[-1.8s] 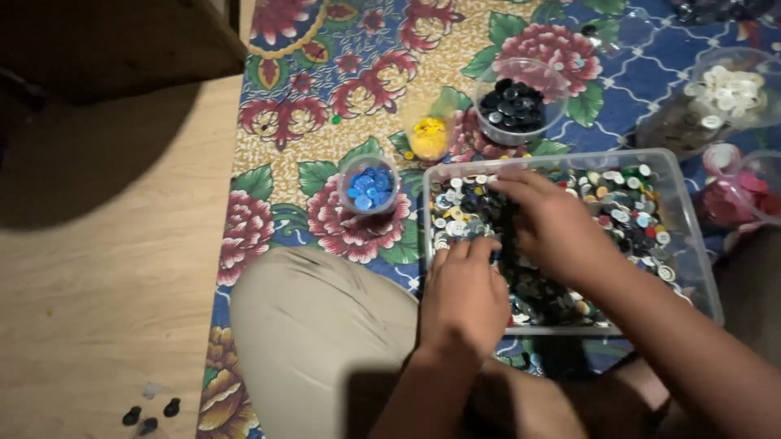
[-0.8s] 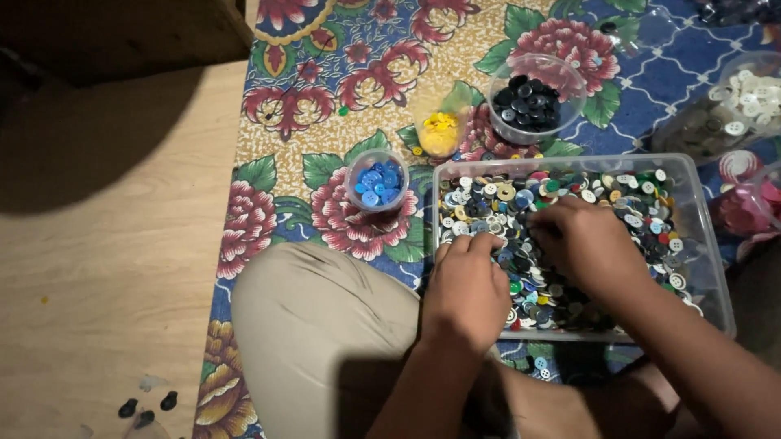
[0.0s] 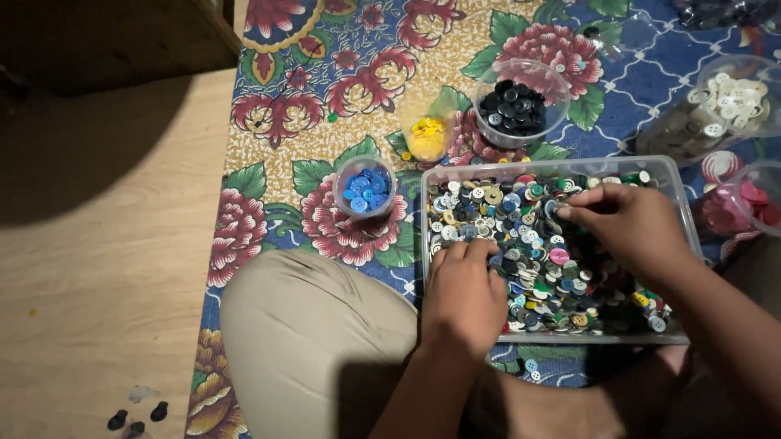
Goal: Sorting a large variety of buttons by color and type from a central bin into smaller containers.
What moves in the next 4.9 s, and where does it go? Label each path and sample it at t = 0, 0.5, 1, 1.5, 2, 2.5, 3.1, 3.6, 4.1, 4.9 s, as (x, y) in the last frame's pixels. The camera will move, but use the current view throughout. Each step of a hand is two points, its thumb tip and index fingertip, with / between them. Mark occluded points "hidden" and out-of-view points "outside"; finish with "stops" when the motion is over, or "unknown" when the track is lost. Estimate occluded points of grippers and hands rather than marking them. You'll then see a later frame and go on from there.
white button: hidden (589, 244) (633, 250) outside hidden hidden hidden hidden hidden hidden
left hand: (490, 279)/(494, 250) (538, 285)/(539, 260) (544, 303)/(548, 274) (546, 305)/(554, 280) (547, 307)/(556, 279) (509, 301)/(529, 293) (534, 293)/(529, 243) (432, 260)/(437, 237) (436, 251)/(437, 253) (487, 263)/(481, 244)
right hand: (567, 217)/(574, 218) (598, 249)/(589, 243) (654, 252)/(626, 243) outside (594, 276)/(577, 240) (580, 324)/(538, 303) (604, 314)/(564, 268) (574, 326)/(519, 272) (619, 321)/(571, 277) (536, 286)/(522, 253)

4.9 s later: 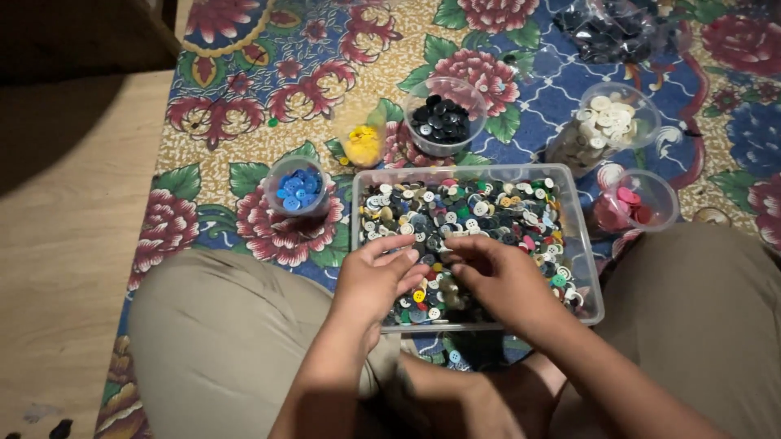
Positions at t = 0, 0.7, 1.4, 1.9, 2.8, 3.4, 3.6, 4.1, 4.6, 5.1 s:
white button: hidden hidden (505, 283) (488, 271) (491, 270) (487, 260) (500, 266) (552, 192) hidden hidden
cream button: hidden hidden hidden (443, 280) (457, 281) (486, 263) (499, 266) (558, 204) hidden hidden
left hand: (413, 255)/(409, 241) (441, 303)/(438, 286) (454, 301)/(453, 298) (450, 288)/(442, 276) (455, 288)/(448, 282) (485, 270)/(476, 264) (490, 265)/(494, 261) (467, 268)/(463, 259) (463, 270)/(455, 257) (442, 292)/(444, 280)
right hand: (454, 274)/(443, 247) (456, 275)/(443, 257) (497, 294)/(496, 274) (492, 276)/(489, 266) (503, 273)/(491, 259) (515, 257)/(489, 248) (518, 262)/(493, 247) (578, 208)/(565, 197) (612, 166)/(609, 134) (465, 289)/(421, 250)

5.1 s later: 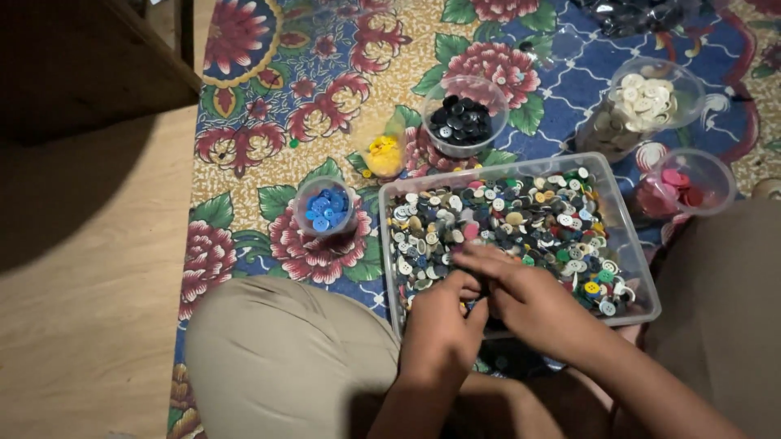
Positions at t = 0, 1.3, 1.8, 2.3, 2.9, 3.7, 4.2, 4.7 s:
left hand: (480, 308)/(482, 293) (478, 317)/(466, 282) (460, 299)/(454, 270) (471, 297)/(466, 271) (510, 288)/(518, 268) (493, 285)/(493, 273) (498, 283)/(488, 282) (495, 292)/(487, 290)
right hand: (506, 301)/(455, 262) (524, 265)/(525, 219) (557, 250)/(544, 224) (550, 258)/(539, 233) (559, 289)/(552, 280) (530, 268)/(531, 244) (551, 272)/(555, 244) (563, 273)/(581, 276)

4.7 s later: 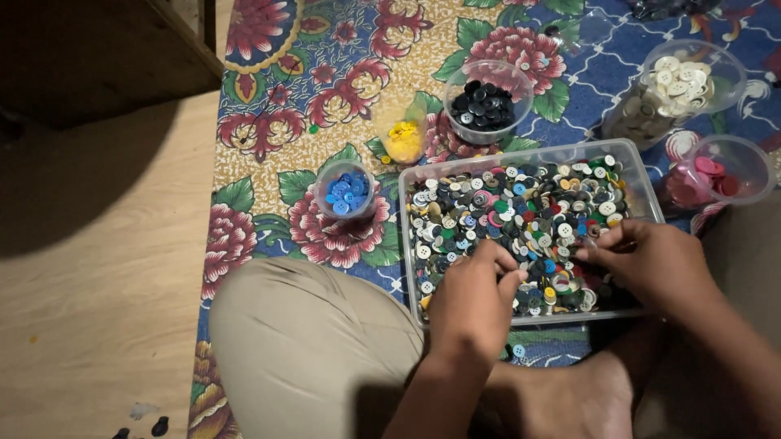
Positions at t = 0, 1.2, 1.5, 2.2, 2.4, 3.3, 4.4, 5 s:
white button: hidden (546, 270) (541, 262) (607, 214) (704, 98) hidden hidden hidden
white button: hidden hidden hidden (616, 233) (728, 107) hidden hidden hidden
left hand: (516, 277)/(508, 275) (533, 276)/(536, 268) (532, 268)/(539, 255) (575, 238)/(581, 228) (570, 245)/(575, 238) (518, 269)/(529, 259) (525, 261)/(532, 245) (558, 267)/(546, 243)
right hand: (586, 261)/(605, 264) (548, 283)/(551, 278) (541, 271)/(518, 257) (644, 221)/(615, 213) outside/(744, 99) (542, 265)/(526, 229) (612, 220)/(591, 224) (671, 128)/(662, 125)

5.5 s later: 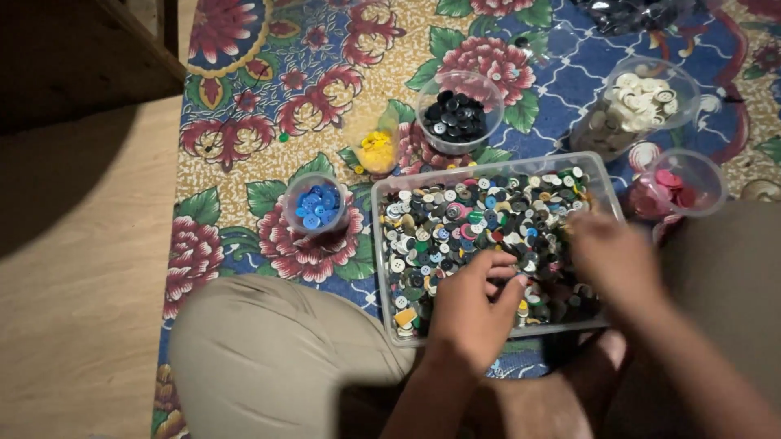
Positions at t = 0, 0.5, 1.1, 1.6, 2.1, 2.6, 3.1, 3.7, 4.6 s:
cream button: hidden hidden hidden (537, 249) (569, 244) (672, 110) hidden hidden hidden
left hand: (518, 286)/(513, 264) (458, 280)/(457, 259) (459, 292)/(457, 272) (464, 299)/(464, 279) (494, 298)/(493, 268) (501, 303)/(497, 264) (464, 290)/(438, 243) (486, 273)/(489, 248) (468, 304)/(470, 272)
right hand: (580, 223)/(575, 236) (520, 285)/(482, 255) (584, 265)/(568, 237) (547, 254)/(549, 245) (569, 248)/(564, 251) (703, 97)/(690, 106) (504, 254)/(513, 211) (602, 284)/(547, 265) (530, 291)/(491, 254)

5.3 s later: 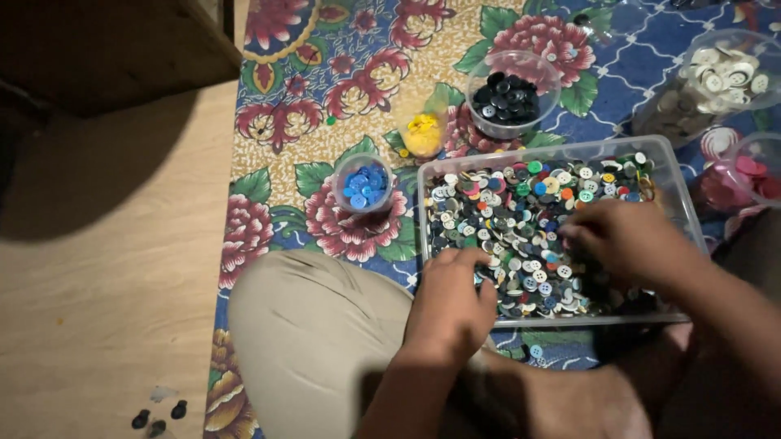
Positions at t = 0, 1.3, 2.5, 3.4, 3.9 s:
left hand: (482, 288)/(486, 262) (493, 290)/(497, 265) (529, 227)/(536, 214) (501, 267)/(505, 260) (491, 273)/(489, 268)
right hand: (574, 236)/(571, 234) (568, 201)/(573, 191) (566, 239)/(561, 219) (617, 232)/(616, 220) (571, 249)/(570, 225)

